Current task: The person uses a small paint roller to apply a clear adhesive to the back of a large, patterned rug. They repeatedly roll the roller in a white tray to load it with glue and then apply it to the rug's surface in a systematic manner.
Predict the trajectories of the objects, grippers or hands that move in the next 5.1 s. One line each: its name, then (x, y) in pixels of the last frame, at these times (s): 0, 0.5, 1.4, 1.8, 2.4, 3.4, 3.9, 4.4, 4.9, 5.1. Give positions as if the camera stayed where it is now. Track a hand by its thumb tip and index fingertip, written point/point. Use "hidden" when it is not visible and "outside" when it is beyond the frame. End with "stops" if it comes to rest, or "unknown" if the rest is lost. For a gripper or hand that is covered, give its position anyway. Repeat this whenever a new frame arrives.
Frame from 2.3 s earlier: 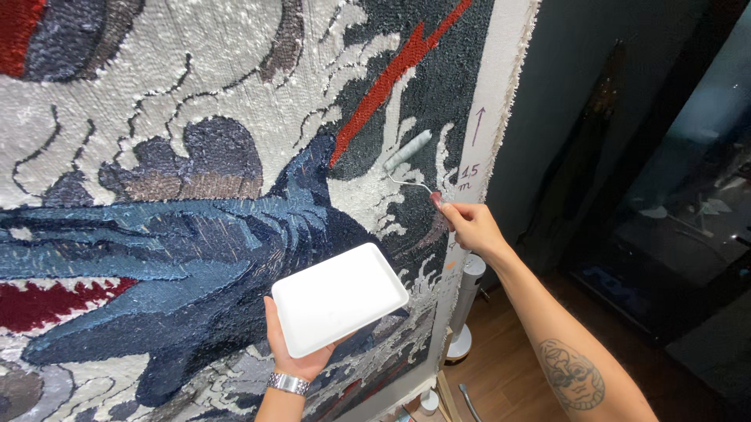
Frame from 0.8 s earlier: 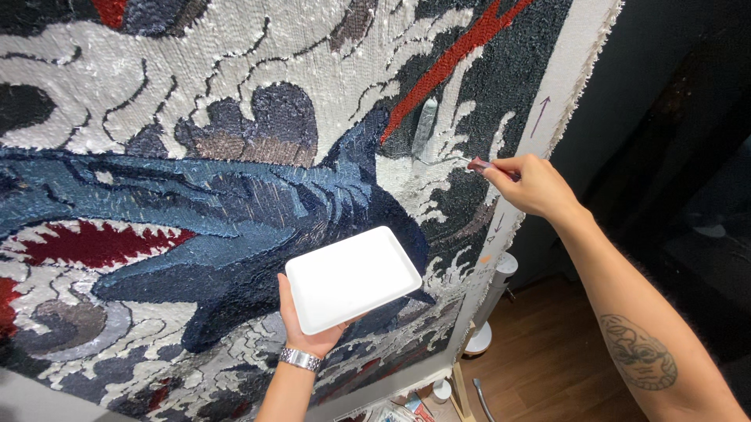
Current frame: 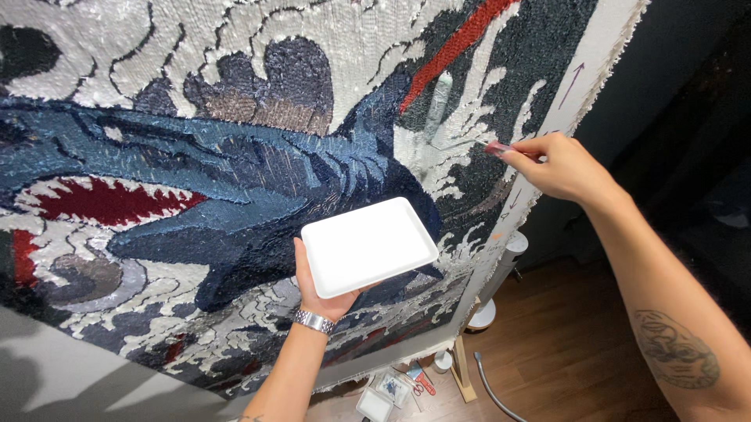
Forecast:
white rectangular plastic tray: (370, 247) (380, 244) (386, 244) (387, 243) (386, 241) (366, 252) (357, 259) (351, 263) stops
small red-handled paint roller: (479, 143) (428, 225) (432, 226) (456, 206) (464, 206) (438, 190) (442, 207) (438, 202) (444, 216) (439, 208)
left hand: (294, 236)/(344, 225) (304, 228)/(358, 218) (309, 232)/(366, 220) (314, 236)/(367, 219) (312, 229)/(364, 220) (291, 245)/(342, 232) (282, 251)/(334, 237) (277, 258)/(325, 243) stops
right hand: (505, 158)/(508, 154) (457, 231)/(457, 230) (458, 224)/(480, 244) (487, 224)/(489, 237) (481, 221)/(472, 237) (442, 202)/(435, 222) (448, 223)/(439, 239) (440, 217)/(431, 233) (447, 230)/(439, 245) (442, 222)/(433, 235)

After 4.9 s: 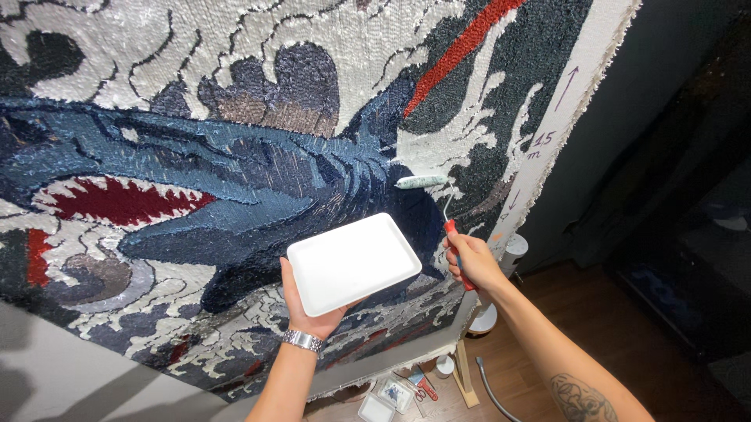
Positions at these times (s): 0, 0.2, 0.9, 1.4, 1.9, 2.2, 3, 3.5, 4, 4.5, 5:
white rectangular plastic tray: (353, 264) (353, 266) (367, 266) (365, 268) (374, 268) (373, 271) (377, 274) (373, 275) (369, 275) (365, 273) (356, 271)
small red-handled paint roller: (446, 218) (441, 210) (475, 226) (484, 213) (509, 233) (504, 220) (501, 217) (497, 225) (514, 202) (468, 180) (447, 174)
left hand: (278, 262)/(326, 247) (278, 262)/(327, 246) (294, 257)/(342, 244) (294, 262)/(340, 248) (304, 259)/(351, 246) (304, 261)/(350, 248) (310, 262)/(353, 249) (304, 264)/(349, 251) (298, 264)/(347, 249) (294, 265)/(343, 249) (285, 264)/(332, 250)
right hand: (450, 232)/(441, 246) (444, 224)/(436, 237) (480, 240)/(472, 252) (486, 225)/(477, 239) (512, 246)/(507, 259) (503, 230)/(499, 246) (503, 229)/(496, 246) (497, 237)/(497, 258) (520, 218)/(533, 231) (480, 194)/(499, 200) (455, 190)/(460, 205)

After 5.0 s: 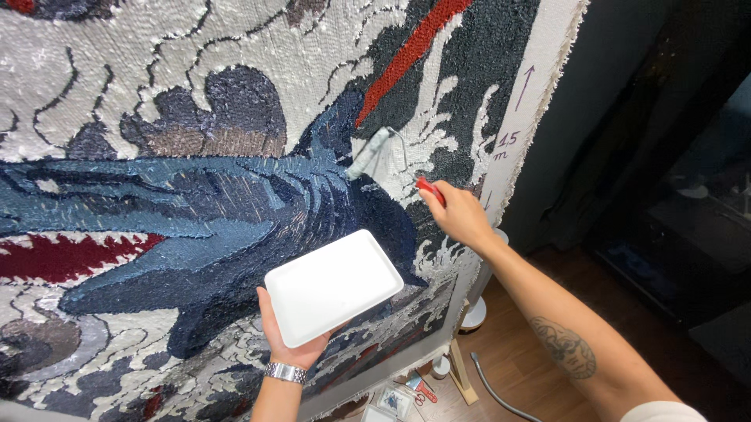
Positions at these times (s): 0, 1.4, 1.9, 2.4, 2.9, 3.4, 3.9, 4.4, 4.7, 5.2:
white rectangular plastic tray: (333, 287) (315, 290) (318, 297) (314, 294) (313, 292) (310, 291) (306, 292) stops
small red-handled paint roller: (413, 178) (390, 177) (376, 173) (389, 196) (394, 209) (367, 180) (349, 164) (373, 190) (376, 190) (375, 157)
left hand: (258, 289)/(307, 268) (234, 297)/(287, 268) (237, 303)/(289, 275) (230, 303)/(285, 274) (231, 301)/(285, 272) (228, 301)/(284, 270) (224, 302)/(280, 270) (223, 304)/(275, 276) stops
right hand: (423, 193)/(430, 207) (394, 195)/(404, 216) (382, 191)/(397, 208) (393, 211)/(407, 234) (397, 226)/(411, 245) (371, 198)/(385, 217) (352, 183)/(368, 203) (375, 210)/(387, 226) (379, 209)/(389, 228) (374, 173)/(376, 201)

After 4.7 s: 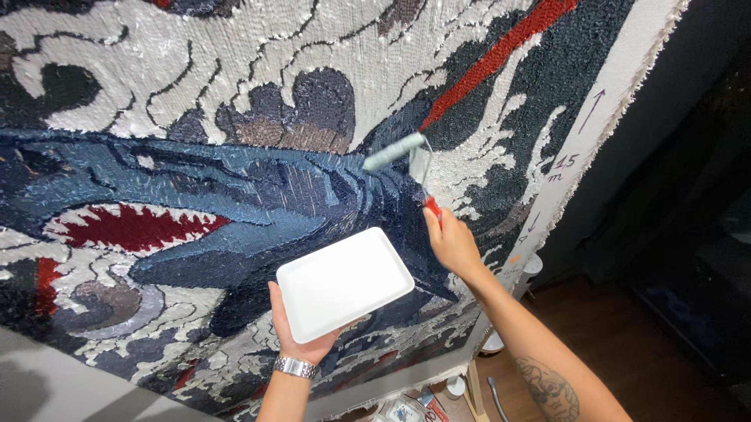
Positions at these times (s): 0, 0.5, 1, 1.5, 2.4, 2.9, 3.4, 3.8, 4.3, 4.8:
white rectangular plastic tray: (345, 285) (345, 287) (350, 286) (364, 287) (428, 278) (443, 279) (458, 272) (464, 269) (458, 271) (436, 279)
small red-handled paint roller: (426, 193) (433, 161) (454, 244) (455, 220) (475, 262) (508, 260) (531, 250) (538, 264) (562, 229) (534, 232)
left hand: (270, 285)/(320, 264) (272, 284)/(319, 264) (276, 281)/(325, 262) (295, 279)/(341, 264) (353, 257)/(408, 251) (370, 256)/(423, 253) (388, 251)/(437, 247) (393, 248)/(441, 244) (391, 251)/(441, 250) (369, 262)/(414, 260)
right hand: (427, 212)/(434, 232) (430, 176)/(428, 203) (456, 258)/(464, 279) (458, 233)/(472, 257) (505, 279)/(509, 270) (548, 279)/(547, 285) (567, 283)/(562, 256) (579, 298)/(568, 266) (568, 263)/(574, 244) (536, 257)/(540, 244)

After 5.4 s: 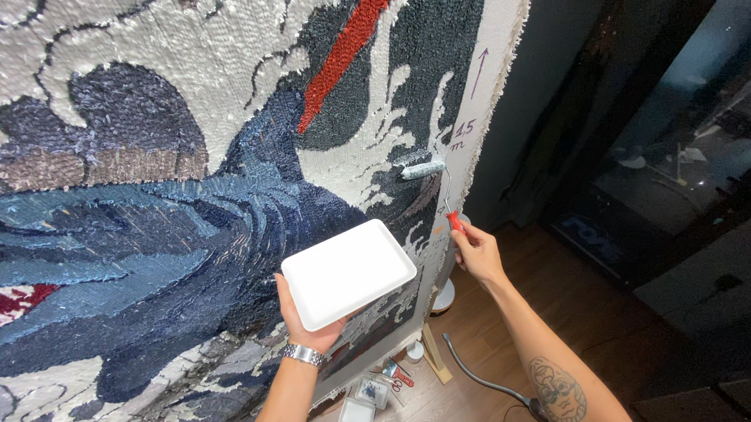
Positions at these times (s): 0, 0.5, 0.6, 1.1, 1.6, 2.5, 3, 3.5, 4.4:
white rectangular plastic tray: (349, 274) (340, 279) (340, 279) (342, 280) (340, 282) (334, 289) (334, 289) (336, 290) (327, 288)
small red-handled paint roller: (449, 210) (444, 222) (443, 220) (457, 205) (455, 218) (450, 204) (454, 182) (452, 157) (453, 154)
left hand: (273, 273)/(322, 258) (267, 281)/(313, 260) (267, 282)/(312, 260) (269, 283)/(316, 262) (267, 286)/(313, 264) (261, 293)/(306, 268) (260, 294)/(306, 269) (262, 294)/(307, 271) (250, 296)/(297, 270)
right hand: (452, 231)/(454, 219) (447, 241)/(442, 231) (447, 240)/(439, 238) (459, 226)/(449, 222) (459, 239)/(448, 231) (455, 224)/(451, 215) (459, 203)/(454, 192) (456, 179)/(453, 188) (449, 175)/(445, 190)

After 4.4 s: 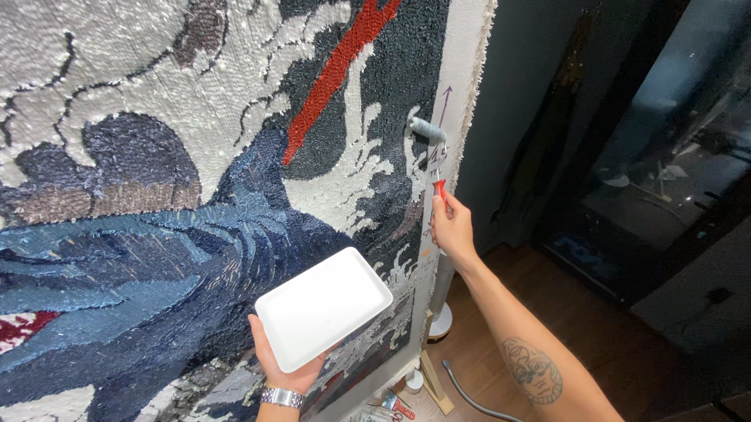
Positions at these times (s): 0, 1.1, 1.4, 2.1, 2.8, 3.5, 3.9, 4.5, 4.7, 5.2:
white rectangular plastic tray: (324, 308) (323, 311) (319, 312) (316, 313) (315, 315) (292, 327) (291, 333) (295, 334) stops
small red-handled paint roller: (438, 177) (447, 134) (436, 166) (419, 195) (415, 209) (414, 217) (388, 236) (426, 219) (425, 212) (418, 221)
left hand: (249, 318)/(295, 292) (249, 320)/(294, 292) (244, 322)/(289, 294) (243, 323)/(287, 296) (241, 326)/(287, 296) (213, 346)/(261, 310) (211, 351)/(260, 317) (217, 353)/(262, 319) (218, 353)/(266, 318) (220, 348)/(268, 313)
right hand: (435, 197)/(432, 210) (450, 159)/(449, 166) (436, 188)/(429, 179) (427, 207)/(418, 220) (425, 217)/(416, 230) (422, 221)/(416, 235) (399, 246)/(392, 261) (435, 245)/(441, 246) (433, 237)/(438, 223) (427, 245)/(432, 228)

